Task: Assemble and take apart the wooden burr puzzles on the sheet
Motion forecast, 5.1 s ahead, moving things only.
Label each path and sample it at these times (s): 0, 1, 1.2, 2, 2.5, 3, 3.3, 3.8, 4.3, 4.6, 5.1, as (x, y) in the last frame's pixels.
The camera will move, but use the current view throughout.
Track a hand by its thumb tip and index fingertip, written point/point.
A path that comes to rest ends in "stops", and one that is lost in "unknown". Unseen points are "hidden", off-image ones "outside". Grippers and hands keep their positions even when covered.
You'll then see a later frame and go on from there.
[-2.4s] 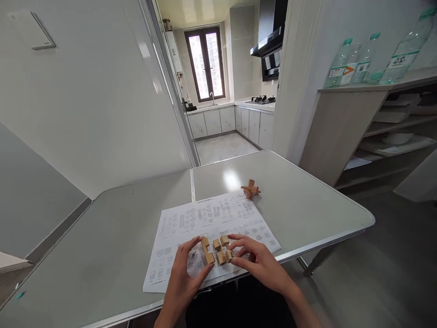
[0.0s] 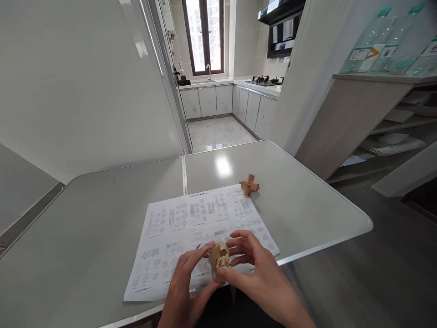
light wooden burr puzzle: (214, 261) (212, 257) (208, 259) (200, 255) (206, 261) (207, 261) (207, 265) (207, 273) (247, 230) (262, 206) (264, 204)
light notched wooden piece: (222, 259) (215, 255) (209, 253) (198, 250) hidden hidden hidden hidden hidden hidden hidden
left hand: (214, 277)/(207, 248) (221, 279)/(204, 255) (214, 275)/(195, 251) (203, 271)/(189, 245) (205, 277)/(196, 252) (207, 277)/(199, 257) (206, 280)/(194, 256) (208, 287)/(193, 255) (206, 268)/(198, 243) (205, 267)/(202, 248) (205, 262)/(203, 249)
right hand: (222, 270)/(228, 239) (207, 268)/(220, 249) (213, 263)/(220, 244) (222, 259)/(222, 263) (216, 263)/(220, 272) (209, 267)/(215, 275) (215, 262)/(214, 265) (216, 261)/(217, 278) (254, 226)/(255, 239) (266, 204)/(267, 210) (269, 203)/(271, 209)

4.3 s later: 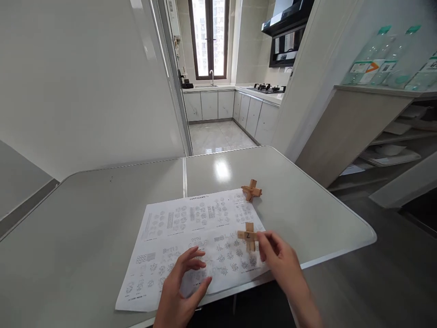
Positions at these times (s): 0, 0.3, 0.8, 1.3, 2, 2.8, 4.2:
light wooden burr puzzle: (249, 237) (264, 212) stops
left hand: (205, 276)/(198, 249) (205, 275)/(202, 254) (204, 270)/(203, 255) (201, 266)/(199, 257) (199, 275)/(201, 265) (197, 274)/(199, 266) (193, 284)/(173, 314)
right hand: (257, 232)/(257, 247) (269, 210)/(269, 217) (272, 209)/(274, 215) (276, 233)/(275, 235) (266, 235)/(266, 239) (262, 239)/(263, 243) (260, 248)/(261, 252)

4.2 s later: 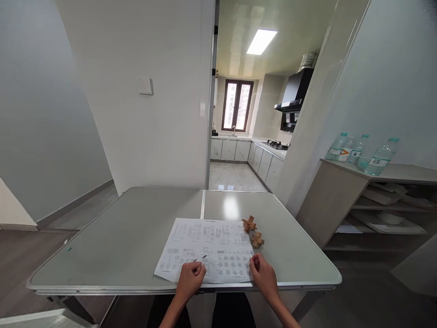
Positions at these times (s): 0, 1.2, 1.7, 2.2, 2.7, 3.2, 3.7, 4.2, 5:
reddish-brown wooden cross puzzle: (249, 224) (249, 224) (249, 224) (249, 224) (249, 224) (249, 224) (254, 228) (241, 224) (211, 259)
left hand: (207, 264)/(193, 277) (207, 264)/(205, 260) (206, 263)/(204, 259) unknown
right hand: (251, 259)/(252, 265) (254, 263)/(254, 266) (253, 264)/(254, 267) (254, 263)/(254, 267) (253, 264)/(254, 267) (253, 256)/(255, 258) (259, 231)/(261, 229) (244, 223)/(244, 226) (216, 255)/(214, 256)

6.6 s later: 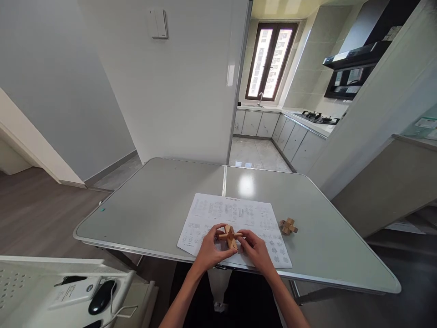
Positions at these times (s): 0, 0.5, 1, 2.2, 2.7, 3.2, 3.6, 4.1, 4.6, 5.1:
reddish-brown wooden cross puzzle: (230, 237) (230, 238) (229, 236) (229, 237) (230, 238) (231, 239) (231, 242) (232, 243) (231, 247) (235, 247)
left hand: (235, 251)/(228, 226) (236, 253)/(228, 225) (236, 253)/(228, 225) (235, 252)/(227, 226) (236, 251)/(227, 224) (237, 254)/(229, 225) (237, 258)/(230, 227) (238, 259)/(232, 231) (239, 264)/(233, 235) (241, 266)/(232, 230)
right hand: (239, 238)/(237, 235) (241, 235)/(237, 235) (241, 235)/(236, 235) (238, 239)/(234, 238) (240, 240)/(235, 241) (240, 240)/(236, 239) (239, 242)/(237, 240) (240, 242)/(239, 241) (239, 245)/(238, 245) (244, 240)/(242, 241)

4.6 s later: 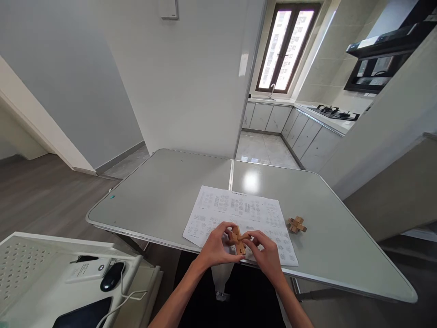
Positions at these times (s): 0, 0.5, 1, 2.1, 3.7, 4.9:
reddish-brown wooden cross puzzle: (237, 240) (242, 240) (243, 252) (246, 273) (244, 284) (237, 277)
left hand: (244, 257)/(239, 228) (247, 259)/(239, 224) (247, 277)/(236, 235) (263, 303)/(237, 252) (237, 317)/(233, 256) (225, 299)/(232, 264)
right hand: (245, 238)/(243, 238) (251, 234)/(248, 234) (255, 258)/(250, 267) (263, 284)/(253, 269) unknown

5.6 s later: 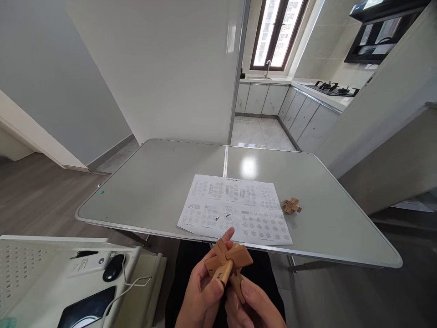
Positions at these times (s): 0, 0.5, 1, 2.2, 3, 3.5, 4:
reddish-brown wooden cross puzzle: (228, 263) (224, 257) (228, 230) (214, 213) (221, 216) (230, 219) (227, 214)
left hand: (218, 283)/(232, 245) (232, 268)/(221, 236) (239, 237)/(228, 214) (215, 206)/(217, 201) (218, 202)/(226, 204) (224, 205)/(236, 207) (217, 199)/(228, 200)

